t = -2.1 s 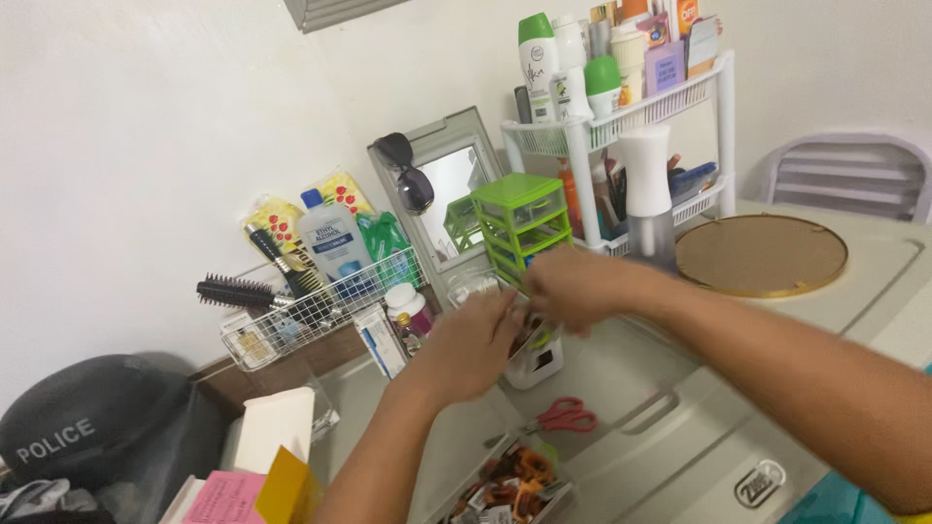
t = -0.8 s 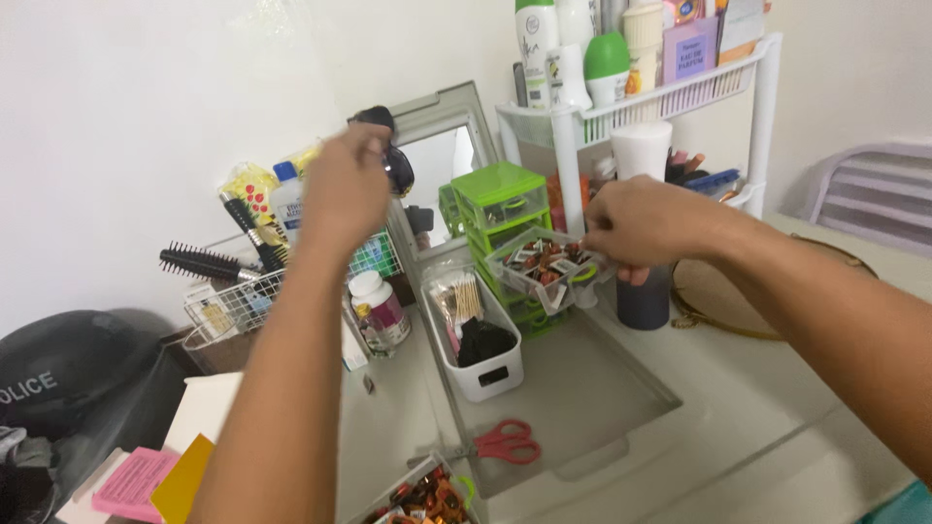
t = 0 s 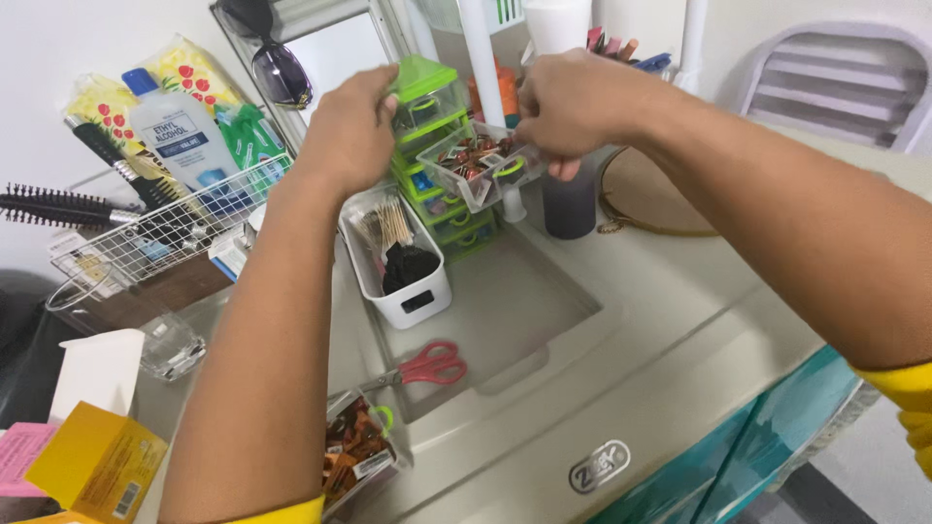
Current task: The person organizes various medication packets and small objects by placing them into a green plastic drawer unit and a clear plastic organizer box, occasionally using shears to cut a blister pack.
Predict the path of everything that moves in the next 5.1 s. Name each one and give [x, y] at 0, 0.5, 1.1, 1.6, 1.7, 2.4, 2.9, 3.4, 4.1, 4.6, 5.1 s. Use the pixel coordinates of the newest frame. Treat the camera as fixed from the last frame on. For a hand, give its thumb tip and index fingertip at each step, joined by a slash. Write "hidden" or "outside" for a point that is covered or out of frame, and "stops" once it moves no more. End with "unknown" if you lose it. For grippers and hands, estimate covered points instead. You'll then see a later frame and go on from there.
clear drawer of red capsule packets: [479, 163] [477, 168] [479, 158] [467, 159] [472, 148] [459, 153] [464, 150] [466, 149] [447, 158] [447, 148] [436, 146]
left hand: [388, 100]/[392, 67] [383, 99]/[390, 92] [389, 103]/[387, 104] [384, 105]/[394, 84] [388, 104]/[399, 83] [405, 101]/[399, 86] [408, 102]/[393, 83] [407, 101]/[406, 78] [415, 100]/[405, 73] [402, 82]/[401, 81] [410, 86]/[401, 85]
right hand: [524, 130]/[543, 145] [517, 141]/[543, 161] [514, 133]/[531, 147] [510, 131]/[533, 148] [506, 115]/[520, 129] [478, 141]/[505, 158] [487, 120]/[494, 127] [498, 120]/[497, 133] [468, 130]/[465, 116] [440, 170]/[465, 119] [435, 143]/[449, 114]

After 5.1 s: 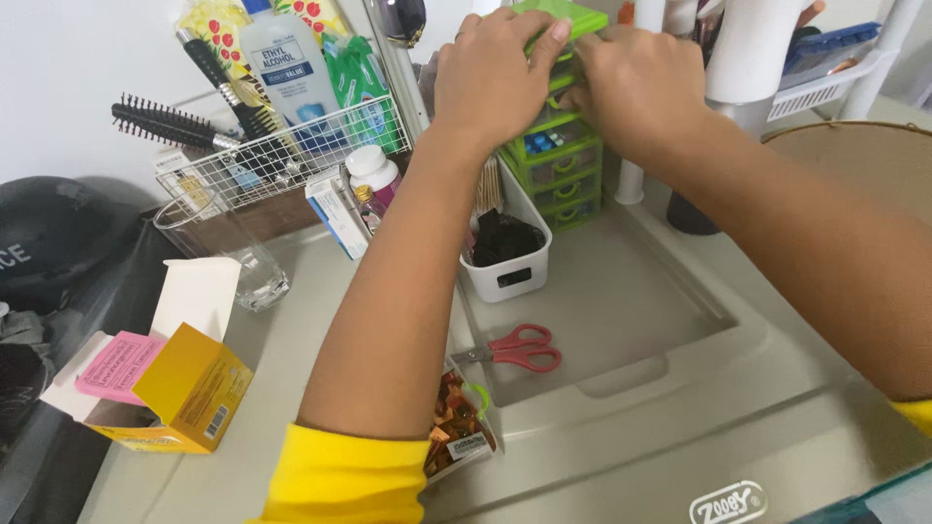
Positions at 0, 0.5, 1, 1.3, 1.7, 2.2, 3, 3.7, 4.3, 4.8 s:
clear drawer of orange pill packets: [454, 422] [454, 422] [454, 422] [454, 422] [424, 432] [464, 361] [610, 192] [571, 153] [586, 154] [560, 152]
left hand: [563, 31]/[547, 30] [530, 42]/outside [416, 197]/[399, 215] [378, 334]/[370, 324] [359, 326]/[351, 339] [492, 115]/[478, 119] [525, 61]/[537, 31] [496, 68]/[520, 33] stops
right hand: [568, 104]/[594, 72] [561, 123]/[595, 86] [489, 244]/[500, 227] [428, 379]/[424, 368] [421, 401]/[407, 390] [533, 316]/[542, 321] [729, 170]/[736, 182] [656, 134]/[682, 145] [660, 131]/[687, 142] [620, 127]/[633, 120]

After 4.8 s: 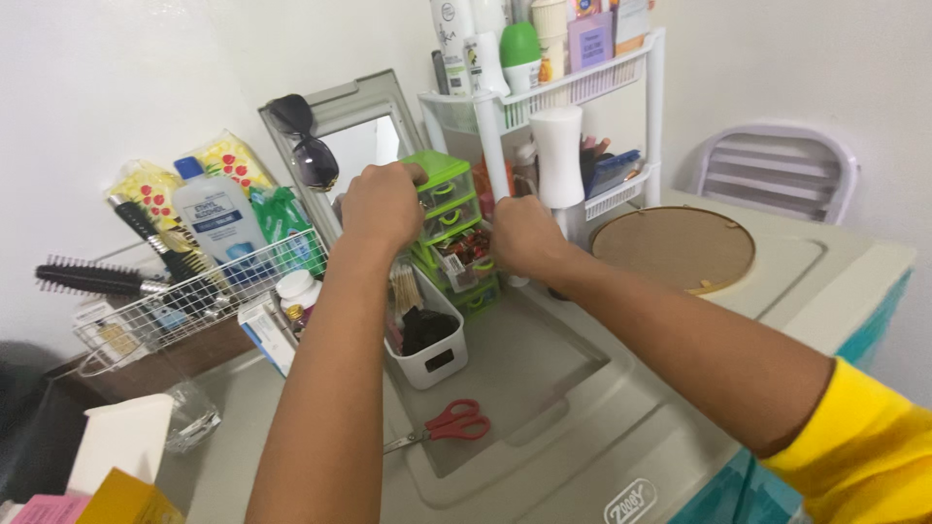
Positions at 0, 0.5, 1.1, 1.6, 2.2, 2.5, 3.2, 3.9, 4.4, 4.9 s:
small cut pill packet: hidden hidden [476, 333] [480, 347] [486, 346] [489, 345] [495, 318] [497, 295] hidden hidden
left hand: [408, 206]/[422, 178] [412, 208]/[423, 184] [413, 194]/[417, 183] [413, 359]/[417, 349] [403, 352]/[409, 343] [412, 359]/[412, 347] [411, 359]/[410, 348] [440, 294]/[429, 286] unknown
right hand: [504, 235]/[512, 229] [452, 260]/[471, 241] [478, 284]/[480, 283] [495, 347]/[488, 355] [495, 341]/[477, 344] [489, 342]/[479, 337] [486, 312]/[478, 317] [480, 262]/[471, 289] [461, 262]/[458, 271] [443, 257]/[445, 265]

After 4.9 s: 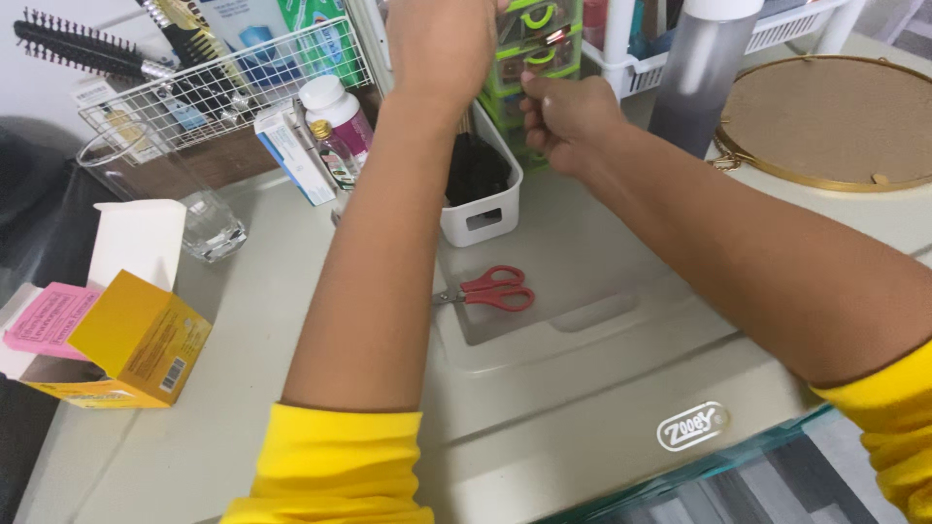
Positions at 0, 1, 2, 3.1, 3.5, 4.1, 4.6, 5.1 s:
clear drawer of orange pill packets: [536, 58] [533, 58] [535, 77] [539, 71] [529, 71] [536, 74] stops
right hand: [521, 74]/[521, 88] [525, 58]/[547, 79] [561, 47]/[588, 71] [551, 58]/[560, 28] [555, 65]/[554, 55] [560, 57]/[553, 52] [584, 49]/[572, 41] [606, 57]/[550, 49]

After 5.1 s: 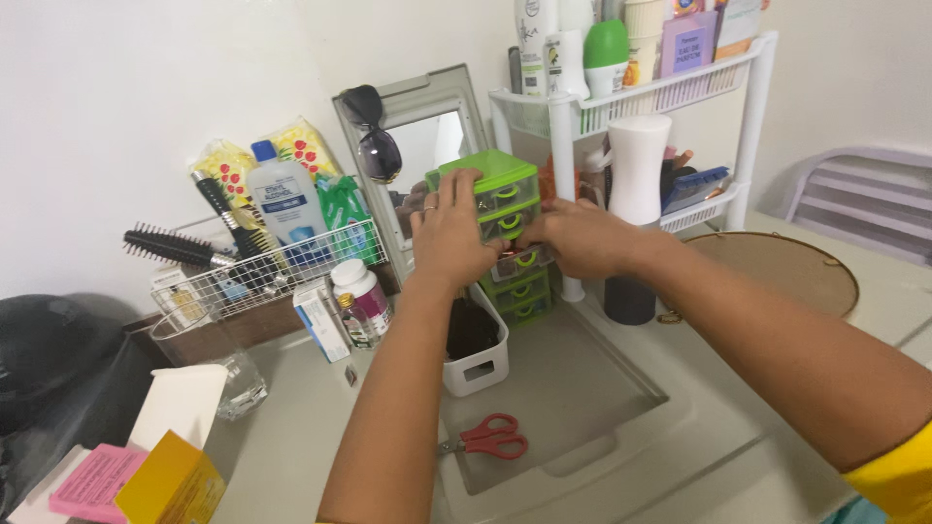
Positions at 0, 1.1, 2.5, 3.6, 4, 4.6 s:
clear drawer with blue blister pack: [520, 287] [520, 287] [507, 281] [572, 356] [383, 514] [281, 504]
left hand: [504, 247]/[476, 178] [493, 216]/[477, 179] [495, 201]/[479, 182] [489, 200]/[471, 177] [451, 203]/[427, 157] [490, 188]/[479, 147]
right hand: [562, 251]/[522, 246] [543, 263]/[535, 251] [532, 292]/[534, 286] [630, 389]/[602, 358] outside/[426, 521] [547, 320]/[533, 302]

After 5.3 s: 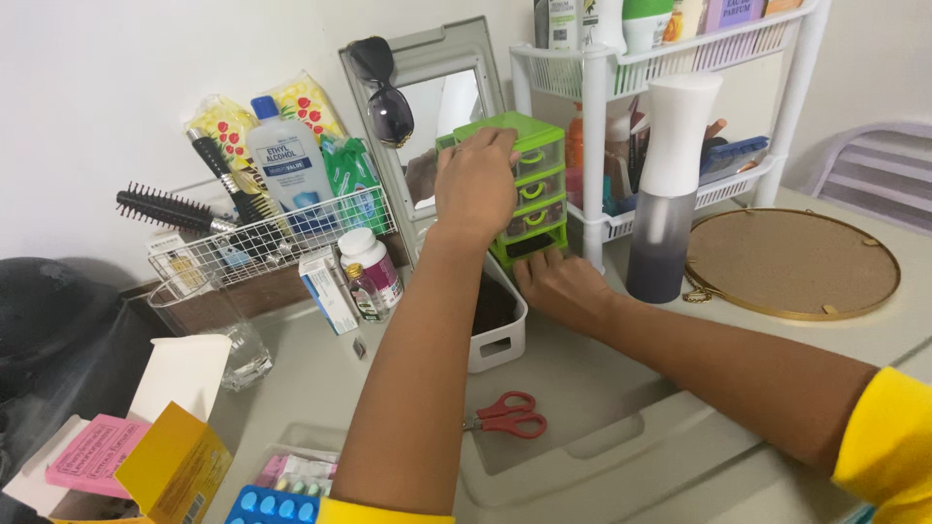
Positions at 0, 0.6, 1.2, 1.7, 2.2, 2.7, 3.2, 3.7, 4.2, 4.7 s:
clear drawer with black blister pack: [527, 256] [526, 274] [537, 269] [538, 275] [537, 272] [538, 275] [539, 281] [645, 337] [386, 480] [295, 448]
left hand: [514, 156]/[513, 138] [535, 193]/[510, 129] [547, 203]/[522, 120] [544, 235]/[521, 130] [540, 229]/[516, 127] [540, 232]/[517, 132] [542, 231]/[517, 132] [551, 219]/[505, 96] [353, 316]/[349, 344] outside
right hand: [546, 281]/[542, 274] [562, 293]/[547, 277] [549, 280]/[547, 276] [573, 295]/[546, 268] [564, 298]/[552, 265] [567, 297]/[545, 270] [569, 299]/[543, 279] [685, 370]/[650, 330] [532, 409]/[479, 384] [386, 399]/[354, 394]

